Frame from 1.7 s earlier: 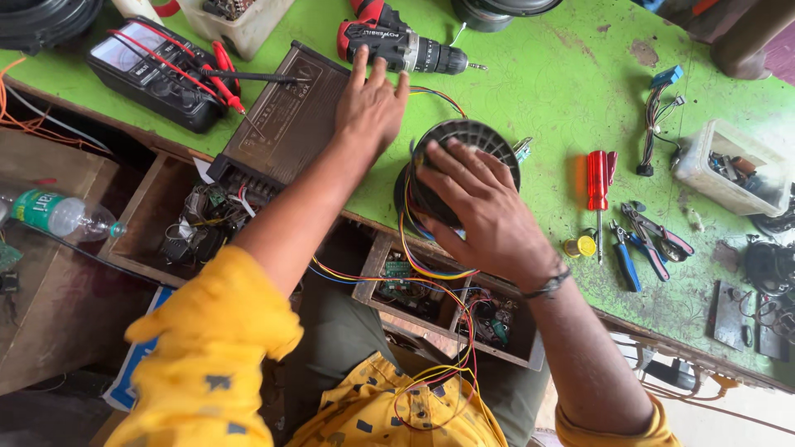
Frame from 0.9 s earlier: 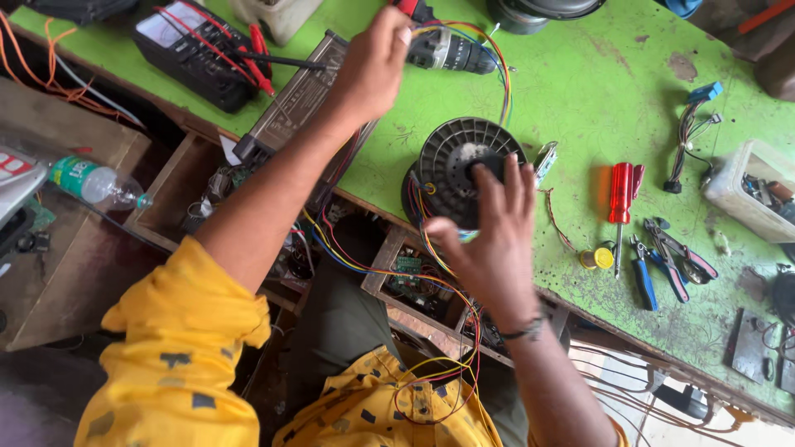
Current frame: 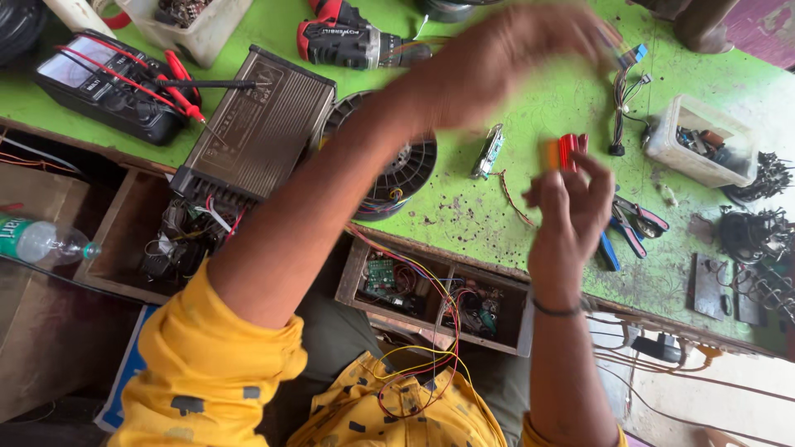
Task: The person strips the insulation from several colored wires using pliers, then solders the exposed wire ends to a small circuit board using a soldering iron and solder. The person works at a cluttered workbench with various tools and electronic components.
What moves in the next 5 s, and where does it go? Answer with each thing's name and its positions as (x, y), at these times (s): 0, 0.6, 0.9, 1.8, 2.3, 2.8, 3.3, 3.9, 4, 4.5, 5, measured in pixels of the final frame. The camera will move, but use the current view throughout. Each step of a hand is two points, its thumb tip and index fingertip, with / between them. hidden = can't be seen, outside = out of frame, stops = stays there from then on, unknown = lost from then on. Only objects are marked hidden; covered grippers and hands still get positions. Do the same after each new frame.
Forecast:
bunch of loose colored wires: (602, 43) (514, 258) (512, 302) (466, 310) (364, 287) (391, 289) (381, 291) (381, 298) stops
left hand: (553, 136)/(569, 148) (338, 399)/(331, 400) (350, 371)/(348, 337) (442, 338)/(428, 347) (295, 246)/(285, 248) (450, 281)/(459, 263) (415, 297)/(428, 289) (424, 327)/(426, 331) (424, 325)/(426, 330) (428, 311)/(425, 307) (439, 317)/(426, 292)
right hand: (553, 182)/(574, 155) (559, 311)/(534, 286) (535, 329)/(512, 308) (524, 285)/(514, 260) (662, 262)/(642, 259) (458, 339)/(453, 329) (547, 332)/(524, 332) (550, 324)/(526, 325) (550, 324)/(520, 327) (544, 315)/(529, 326) (548, 314)/(536, 323)

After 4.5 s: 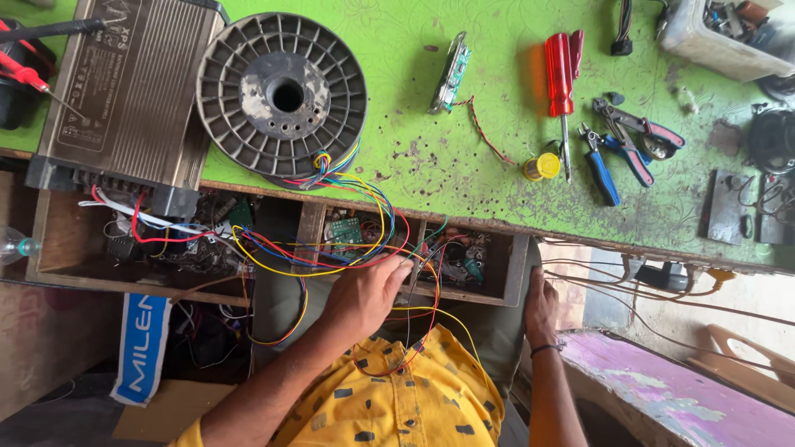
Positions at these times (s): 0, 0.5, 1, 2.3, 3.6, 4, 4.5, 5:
bunch of loose colored wires: (354, 261) (354, 258) (353, 260) (369, 247) (426, 205) (431, 209) (435, 222) (427, 233)
left hand: (404, 269)/(403, 264) (419, 272)/(403, 246) (410, 277)/(401, 244) (462, 248)/(465, 241) (460, 162)/(470, 154) (465, 177)/(474, 168) (475, 190)/(479, 179) (470, 211)/(469, 206)
right hand: (539, 251)/(525, 262) (543, 251)/(532, 258) (541, 256)/(543, 263) (445, 286)/(446, 284) (488, 169)/(500, 147) (481, 168)/(479, 150) (480, 183)/(476, 156) (481, 213)/(472, 199)

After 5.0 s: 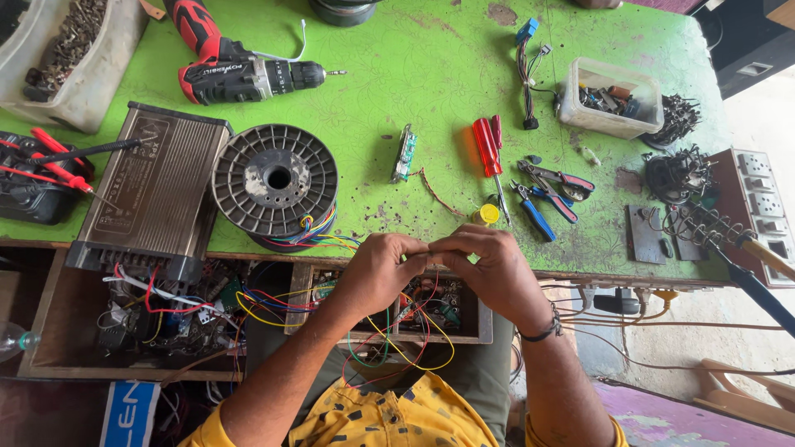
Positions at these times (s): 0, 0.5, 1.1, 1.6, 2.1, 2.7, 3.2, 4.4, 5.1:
bunch of loose colored wires: (400, 279) (397, 255) (390, 256) (392, 254) (391, 253) (405, 239) (397, 231) (409, 270) (412, 275)
blue-handled wire cutters: (535, 207) (535, 207) (535, 207) (535, 207) (540, 190) (567, 208) (593, 208) (450, 273) (446, 278)
left hand: (433, 257)/(433, 253) (412, 235)/(421, 235) (394, 256)/(401, 248) (397, 246)/(406, 233) (396, 250)/(406, 229) (412, 221)/(426, 204) (407, 218)/(423, 199) (418, 272)/(446, 250) (418, 274)/(447, 253)
right hand: (441, 256)/(433, 245) (446, 176)/(444, 180) (457, 167)/(462, 156) (530, 213)/(545, 158) (527, 203)/(545, 182) (574, 206)/(581, 223) (586, 220)/(591, 229) (462, 293)/(443, 252) (438, 296)/(457, 287)

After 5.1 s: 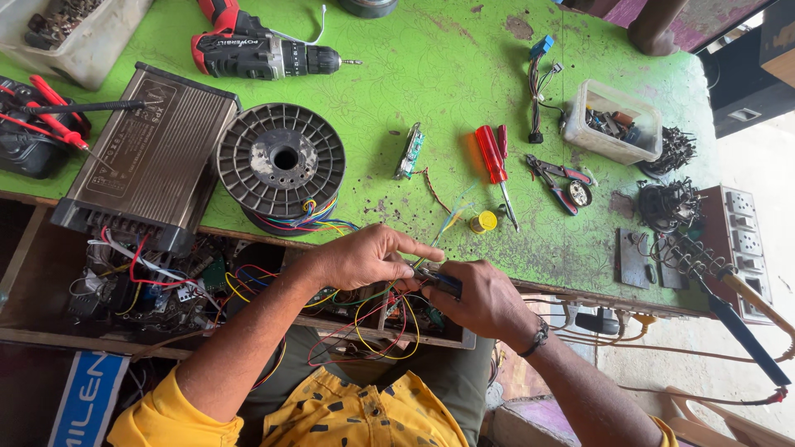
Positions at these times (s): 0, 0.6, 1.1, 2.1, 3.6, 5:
bunch of loose colored wires: (404, 273) (406, 250) (386, 271) (388, 293) (394, 312) (392, 316)
blue-handled wire cutters: (437, 279) (533, 224) (548, 234) stops
pink and black wire stripper: (558, 179) (558, 179) (558, 179) (591, 141) (441, 295) (441, 298)
small green circuit board: (410, 151) (410, 151) (414, 178) (425, 211) stops
left hand: (410, 273)/(441, 255) (400, 242)/(409, 221) (389, 237)/(387, 242) (409, 262)/(404, 265) (418, 296)/(420, 293) (409, 292)/(407, 294)
right hand: (427, 297)/(446, 290) (510, 208)/(533, 178) (419, 174)/(429, 177) (572, 131)/(580, 111) (431, 326)/(437, 300) (425, 333)/(434, 304)

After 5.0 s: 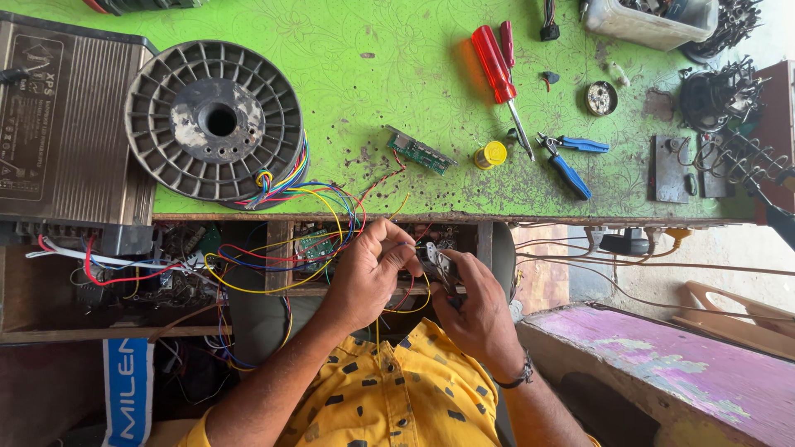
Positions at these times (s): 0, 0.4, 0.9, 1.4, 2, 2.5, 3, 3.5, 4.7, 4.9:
pink and black wire stripper: (445, 271) (442, 272) (441, 274) (440, 277) (442, 277) (446, 277) (437, 265) (435, 269) (445, 269) (479, 262)
left hand: (414, 245)/(411, 247) (423, 256)/(422, 255) (421, 253)/(419, 257) (420, 256)/(416, 257) (419, 258)/(416, 260) (412, 258)/(413, 263) (402, 243)/(411, 245) (410, 245)/(415, 253) stops
right hand: (436, 286)/(442, 254) (435, 289)/(439, 252) (435, 293)/(438, 259) (434, 294)/(437, 270) (440, 296)/(449, 284) (429, 302)/(428, 291) (435, 282)/(437, 247) (433, 288)/(434, 250) (429, 302)/(426, 288) (464, 278)/(467, 258)

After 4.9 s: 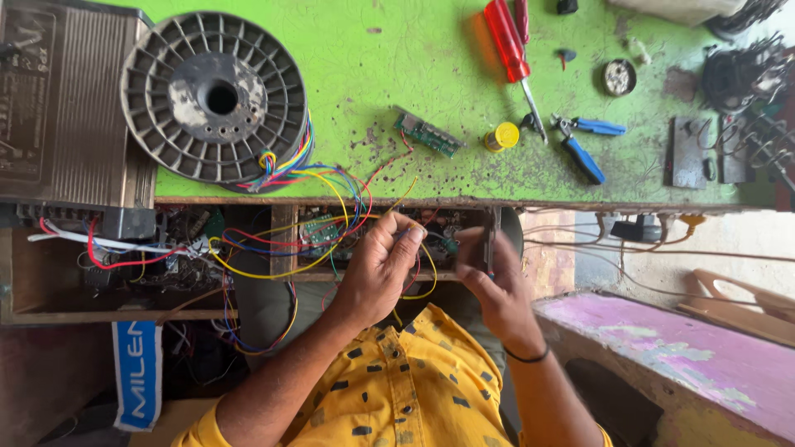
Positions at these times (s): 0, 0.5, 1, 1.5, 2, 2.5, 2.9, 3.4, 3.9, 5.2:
bunch of loose colored wires: (407, 251) (406, 252) (403, 247) (394, 252) (389, 254) (389, 254) (387, 254) (391, 260) stops
pink and black wire stripper: (488, 248) (596, 140) stops
small round flux tin: (619, 78) (619, 78) (636, 111) (436, 237) (422, 253) (421, 258) (419, 259) (427, 247) stops
left hand: (420, 234)/(422, 241) (401, 236)/(413, 231) (409, 218)/(412, 222) (407, 240)/(405, 240) (403, 244)/(397, 239) (402, 245)/(393, 245) (403, 242)/(391, 243) (405, 250)/(401, 264) (403, 246)/(397, 258) (408, 249)/(408, 259)
right hand: (471, 264)/(475, 244) (597, 115)/(629, 99) (601, 125)/(635, 114) (425, 270)/(449, 208) (420, 282)/(434, 225) (420, 289)/(430, 228) (414, 294)/(432, 231) (429, 278)/(445, 221) (423, 284)/(436, 231) (434, 280)/(438, 232)

